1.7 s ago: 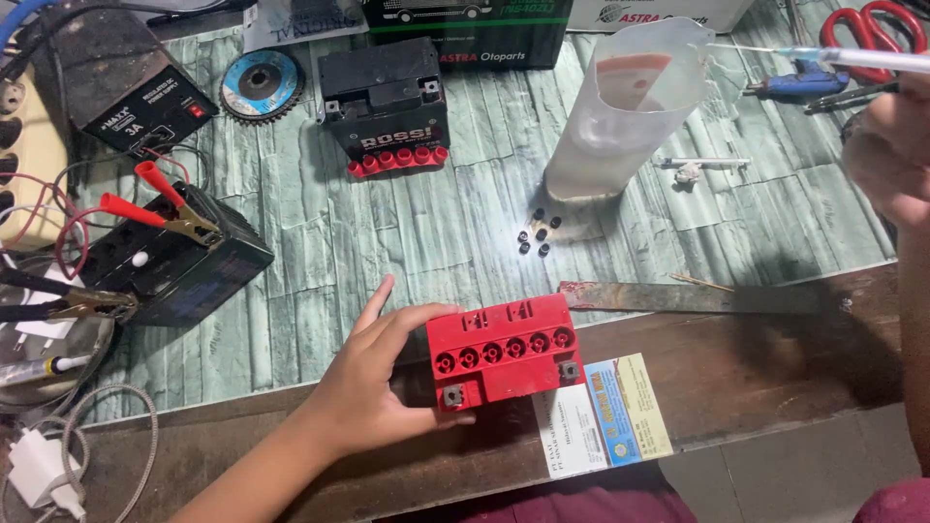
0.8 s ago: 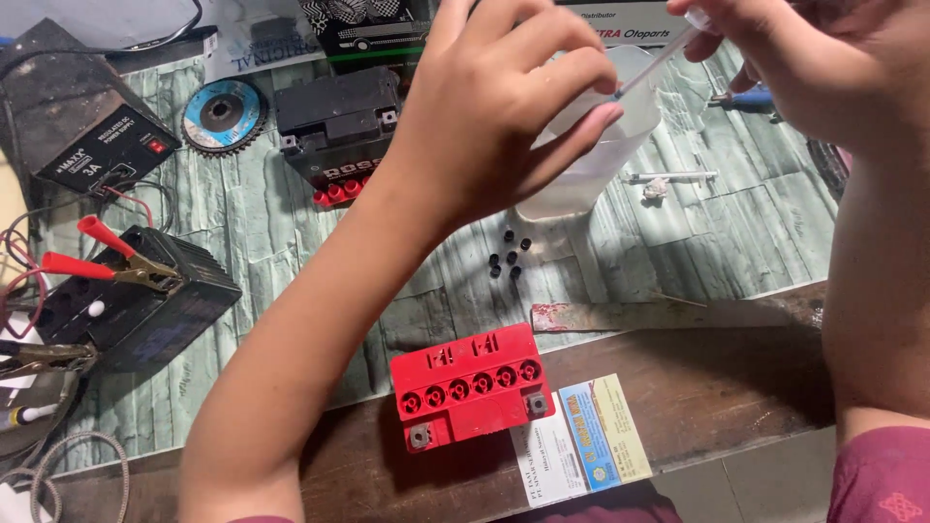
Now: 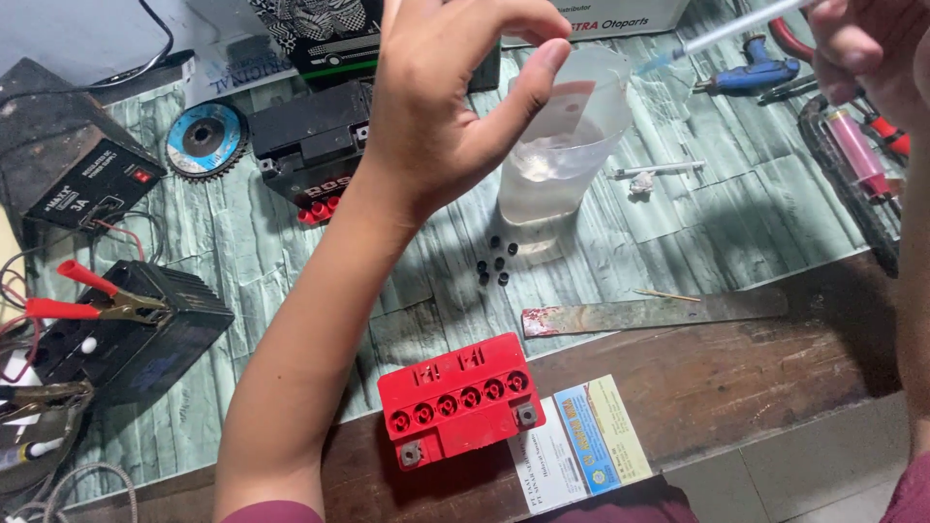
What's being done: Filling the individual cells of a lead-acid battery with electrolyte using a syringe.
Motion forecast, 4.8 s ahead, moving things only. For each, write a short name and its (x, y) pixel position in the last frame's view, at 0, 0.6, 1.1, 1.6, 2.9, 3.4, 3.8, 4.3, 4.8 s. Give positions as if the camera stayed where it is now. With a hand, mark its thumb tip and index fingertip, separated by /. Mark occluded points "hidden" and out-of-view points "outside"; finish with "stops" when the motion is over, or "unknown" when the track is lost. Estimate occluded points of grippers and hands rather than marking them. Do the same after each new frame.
thin clear syringe with blue needle hub and white plunger: (679, 81) (704, 91) (682, 101) (692, 102) (564, 90) (561, 94) (556, 91) (558, 98) (569, 99)
left hand: (557, 45)/(556, 46) (521, 40)/(519, 49) (526, 43)/(519, 64) (529, 43)/(521, 68) (591, 105)/(550, 96) (572, 110)/(566, 117) (568, 117)/(557, 135) (574, 117)/(549, 140) (578, 123)/(559, 135)

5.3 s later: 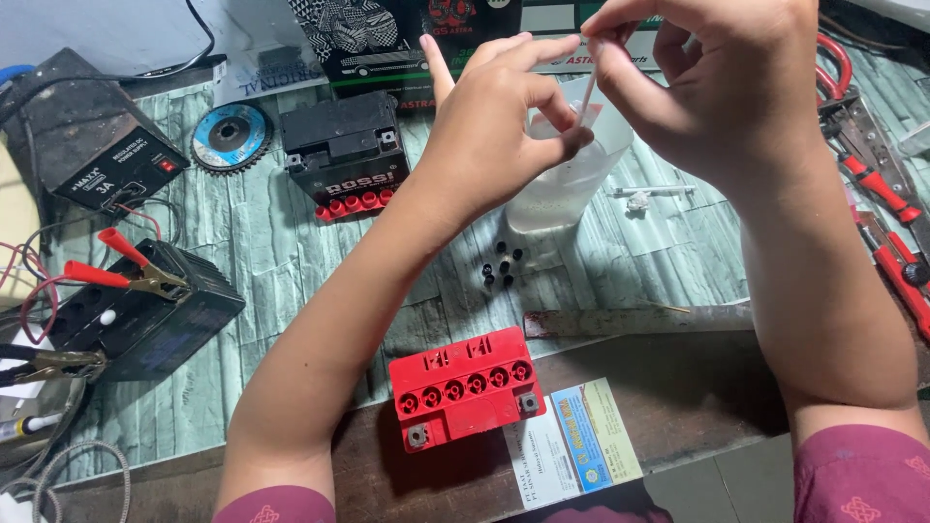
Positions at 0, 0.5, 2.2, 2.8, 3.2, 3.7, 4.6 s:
thin clear syringe with blue needle hub and white plunger: (584, 110) (587, 111) (610, 90) (600, 91) (604, 97) (665, 95) (699, 105)
left hand: (588, 138)/(570, 147) (592, 143)/(570, 149) (598, 122)/(586, 123) (592, 119)/(580, 119) (592, 120)/(576, 119) (575, 117)/(539, 46) (391, 499)/(410, 335)
right hand: (601, 35)/(601, 43) (629, 17)/(622, 32) outside/(814, 84) outside/(580, 91) outside/(584, 88) outside/(690, 71) (913, 84)/(745, 82)

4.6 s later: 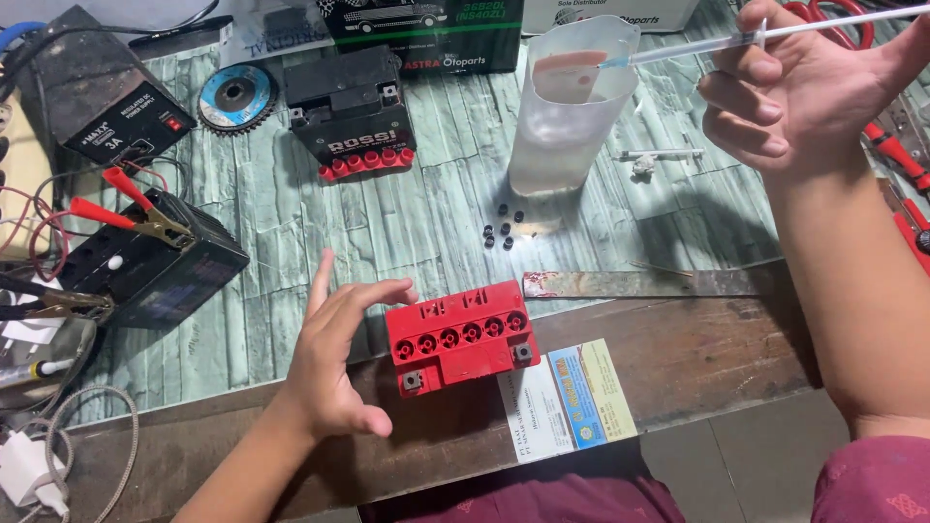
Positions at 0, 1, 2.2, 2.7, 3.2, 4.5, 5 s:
thin clear syringe with blue needle hub and white plunger: (705, 46) (698, 66) (693, 65) (684, 76) (676, 77) (669, 71) (692, 53)
left hand: (382, 430)/(407, 285) (449, 418)/(422, 304) stops
right hand: (929, 13)/(753, 20) (915, 31)/(739, 42) (915, 42)/(724, 57) (906, 49)/(717, 59) (889, 54)/(708, 64) (881, 57)/(711, 56) (892, 40)/(747, 29)

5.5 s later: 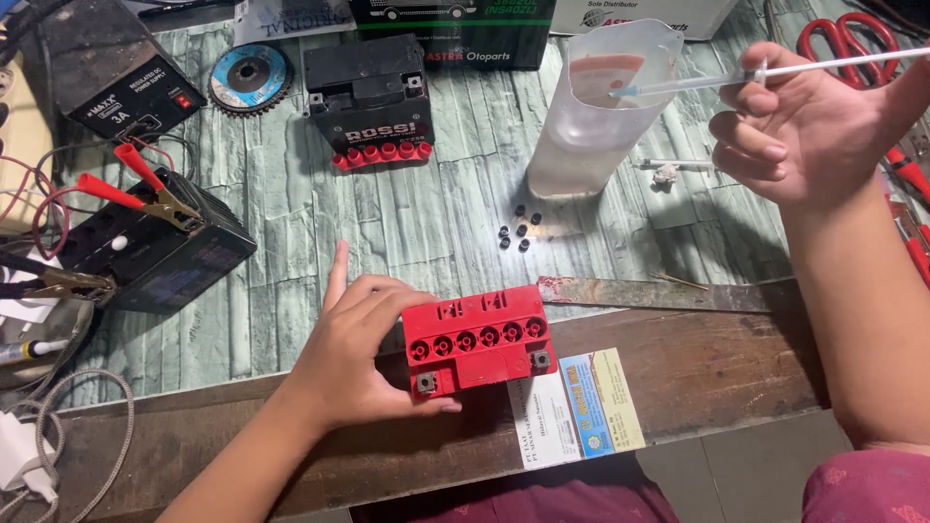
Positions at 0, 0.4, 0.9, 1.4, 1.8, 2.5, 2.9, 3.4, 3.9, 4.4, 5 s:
thin clear syringe with blue needle hub and white plunger: (712, 80) (710, 81) (781, 80) (599, 288) (567, 303) (456, 361) (445, 359) (441, 355) (442, 357) (452, 349) (450, 352)
right hand: (928, 58)/(758, 60) (926, 64)/(753, 65) (857, 55)/(858, 51) (809, 189)/(655, 280) (762, 195)/(614, 289) (482, 338)/(507, 364) (451, 329)/(493, 369) (442, 321)/(488, 366) (451, 341)/(496, 367) (477, 330)/(502, 359) (473, 334)/(499, 369)

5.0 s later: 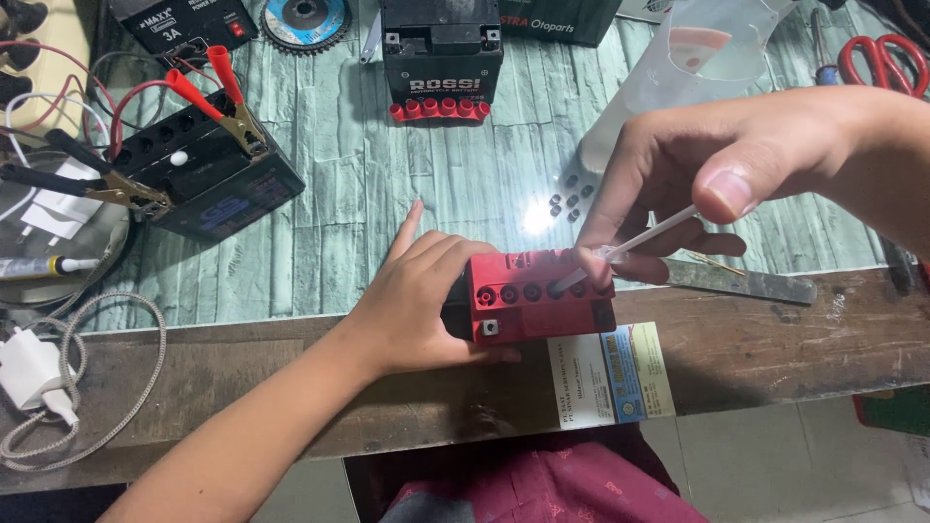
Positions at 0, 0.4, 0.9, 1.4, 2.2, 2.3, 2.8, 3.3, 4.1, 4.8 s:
right hand: (710, 202)/(606, 298) (708, 207)/(610, 299) (706, 214)/(614, 300) (702, 213)/(614, 299) (684, 219)/(620, 300) (684, 219)/(619, 299) (678, 222)/(618, 298) (674, 226)/(624, 299) (670, 227)/(621, 296) (660, 224)/(617, 294)

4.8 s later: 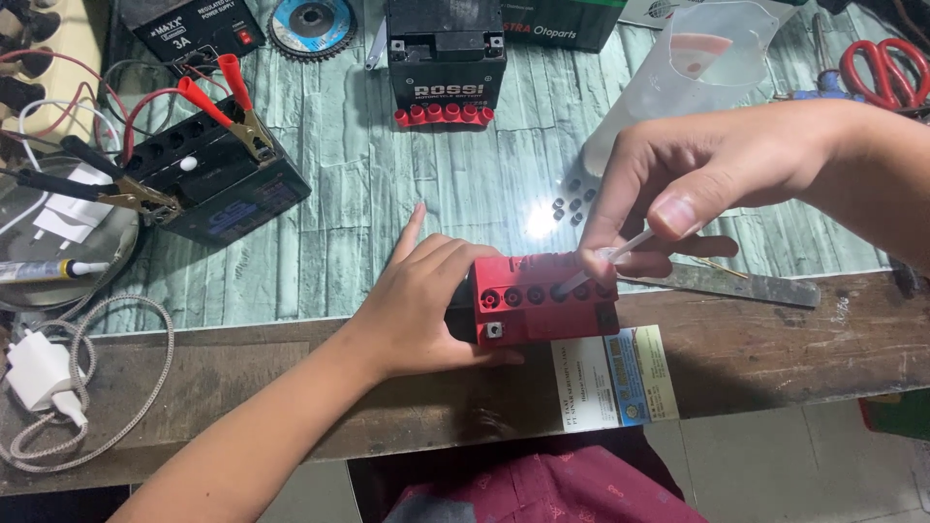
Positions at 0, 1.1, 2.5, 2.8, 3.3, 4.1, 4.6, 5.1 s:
right hand: (662, 228)/(620, 297) (653, 234)/(643, 296) (647, 240)/(629, 292) (642, 248)/(641, 291) (643, 256)/(629, 296) (629, 249)/(616, 290) (623, 255)/(644, 288) (611, 259)/(659, 284)

